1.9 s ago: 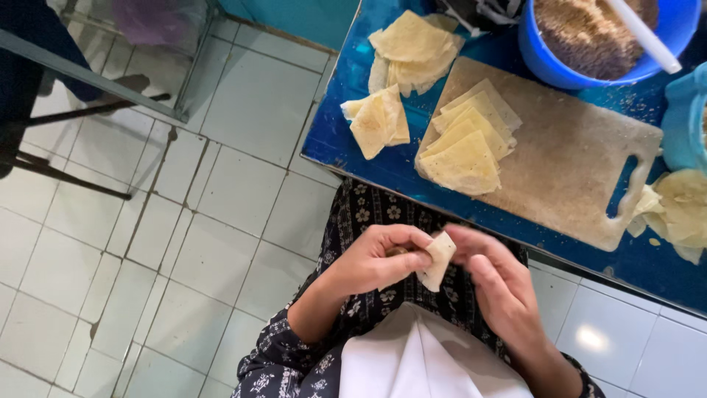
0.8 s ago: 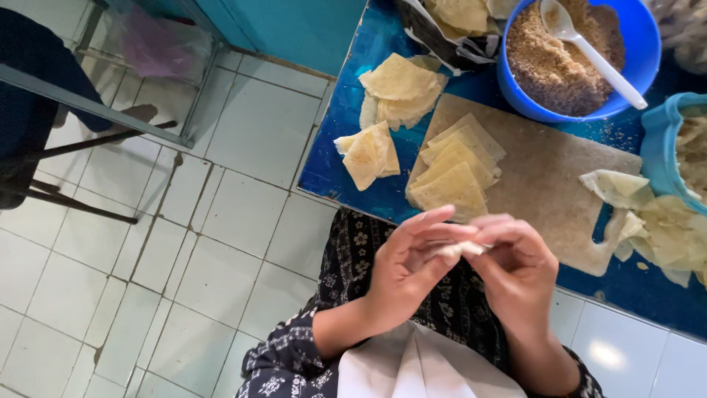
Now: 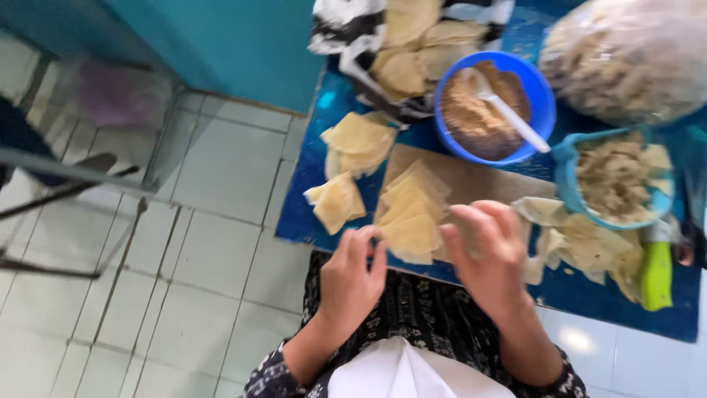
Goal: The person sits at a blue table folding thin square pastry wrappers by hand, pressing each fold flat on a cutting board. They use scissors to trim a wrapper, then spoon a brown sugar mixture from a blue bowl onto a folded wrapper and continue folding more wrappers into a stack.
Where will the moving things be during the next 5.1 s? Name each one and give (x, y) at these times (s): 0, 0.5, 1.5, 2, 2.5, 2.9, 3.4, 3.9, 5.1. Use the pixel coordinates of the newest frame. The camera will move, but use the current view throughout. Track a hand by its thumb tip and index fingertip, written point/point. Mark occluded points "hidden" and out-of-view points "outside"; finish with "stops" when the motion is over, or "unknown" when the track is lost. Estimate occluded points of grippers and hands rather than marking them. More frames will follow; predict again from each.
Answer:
left hand: (384, 244)/(376, 232) (382, 222)/(379, 213) (436, 255)/(430, 236) (565, 247)/(554, 238) (517, 262)/(530, 247) (402, 250)/(404, 235) stops
right hand: (459, 224)/(471, 206) (587, 230)/(603, 214) (482, 244)/(472, 218) (627, 265)/(655, 238) (610, 282)/(629, 249) (443, 245)/(414, 218) (468, 226)/(424, 187) (467, 228)/(428, 187) (460, 216)/(429, 171)

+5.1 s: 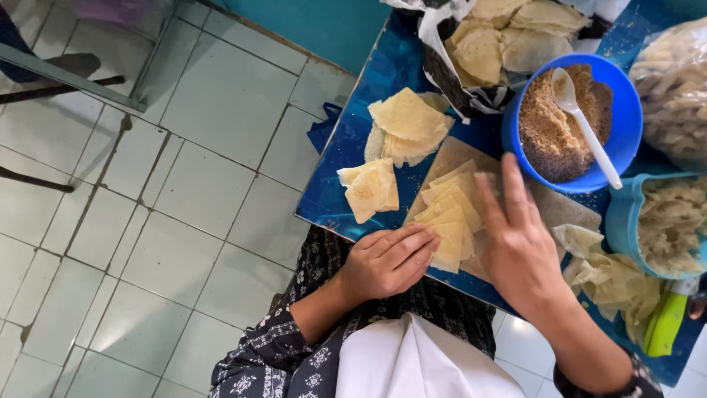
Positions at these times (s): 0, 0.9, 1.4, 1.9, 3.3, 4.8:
right hand: (498, 229)/(479, 175) (591, 300)/(593, 256) (496, 251)/(457, 209) (501, 230)/(486, 175) (493, 247)/(467, 198) (510, 269)/(498, 219)

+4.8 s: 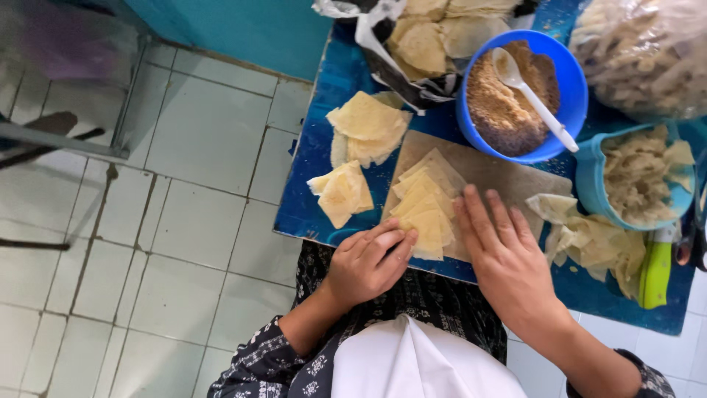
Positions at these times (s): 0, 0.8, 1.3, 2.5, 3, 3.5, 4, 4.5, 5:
white plastic spoon: (535, 101) (535, 101) (535, 101) (548, 79) (605, 144) (522, 274) (586, 183) (542, 104) (542, 104)
thin pale yellow pastry wrapper: (426, 234) (422, 233) (481, 239) (504, 237) (504, 237) (495, 235) (503, 240) (494, 236) (491, 229)
left hand: (405, 248)/(415, 231) (404, 206)/(397, 201) (404, 206)/(395, 202) (475, 233)/(478, 228) (477, 238)/(483, 214) (470, 239)/(476, 214) (483, 241)/(492, 216) (481, 243)/(481, 236) (480, 245)/(481, 232)
right hand: (492, 248)/(470, 202) (443, 253)/(449, 221) (517, 266)/(504, 243) (566, 67)/(552, 70) (659, 145)/(631, 148) (540, 296)/(540, 285) (602, 201)/(624, 197) (514, 247)/(525, 243) (507, 243)/(515, 230)

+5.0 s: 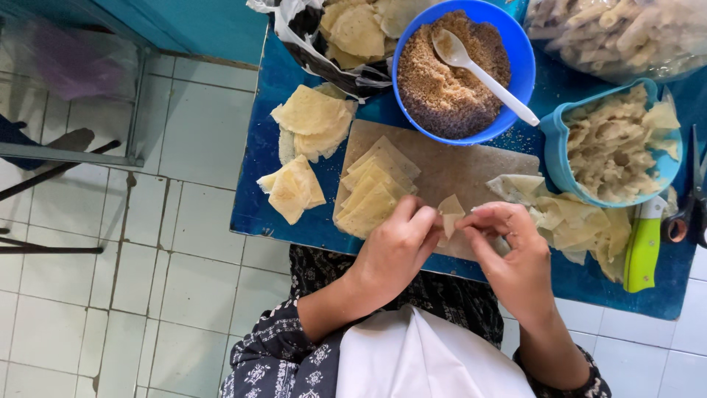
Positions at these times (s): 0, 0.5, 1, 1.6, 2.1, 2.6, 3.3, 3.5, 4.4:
thin pale yellow pastry wrapper: (450, 217) (448, 219) (451, 215) (452, 211) (453, 212) (454, 199) hidden hidden hidden
left hand: (437, 234)/(437, 220) (431, 244)/(438, 232) (440, 232)/(438, 227) (445, 222)/(430, 216) (441, 230)/(450, 212) (431, 214)/(440, 182) (347, 189)/(341, 177) (349, 190)/(341, 185) (433, 239)/(424, 224)
right hand: (470, 230)/(477, 216) (459, 245)/(457, 231) (459, 237)/(457, 227) (458, 235)/(455, 221) (456, 229)/(459, 216) (463, 222)/(461, 199) outside unknown

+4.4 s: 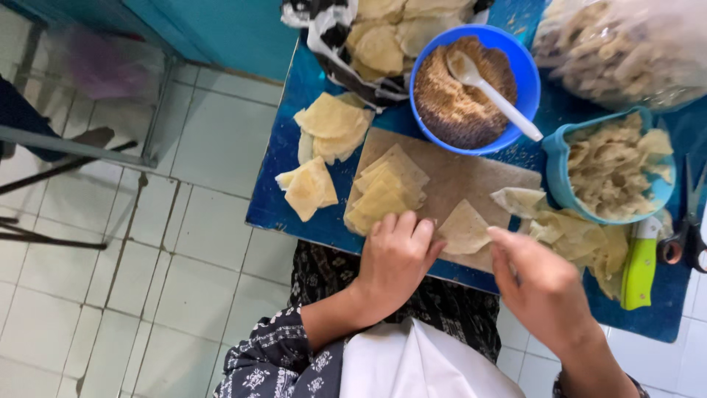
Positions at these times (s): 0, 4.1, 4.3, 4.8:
white plastic spoon: (495, 96) (524, 98) (537, 100) (537, 223)
right hand: (504, 247)/(498, 229) (571, 94)/(549, 95) (595, 95)/(569, 96) (599, 228)/(572, 230)

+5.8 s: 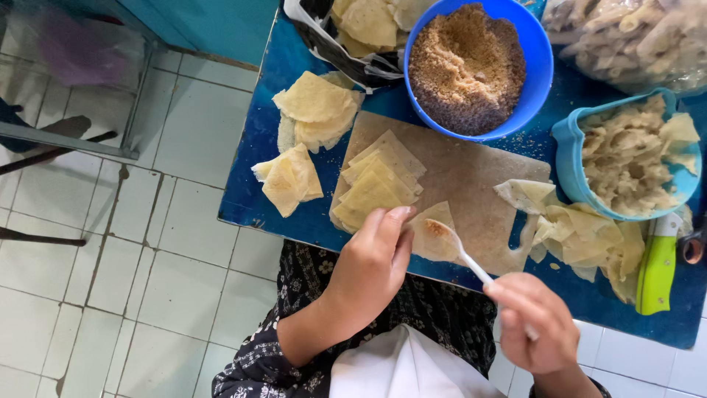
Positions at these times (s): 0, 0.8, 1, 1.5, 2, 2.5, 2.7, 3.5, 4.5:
white plastic spoon: (477, 270) (508, 61) (510, 69) stops
thin pale yellow pastry wrapper: (435, 234) (444, 234) (443, 232) (439, 228) (437, 222) (437, 225) (440, 226) (436, 220) (450, 233)
left hand: (409, 235)/(410, 208) (425, 240)/(426, 226) (427, 241)/(425, 232) (425, 244)/(424, 226) (425, 245)/(428, 231) (416, 249)/(422, 237) (424, 241)/(426, 228) (426, 211)/(420, 206) (436, 253)/(441, 220)
right hand: (507, 308)/(510, 290) (561, 80)/(586, 46) (497, 216)/(509, 210) (457, 271)/(451, 244) (441, 246)/(447, 231) (443, 246)/(450, 239) (444, 247)/(447, 238) (437, 241)/(440, 225) (458, 257)/(461, 227)

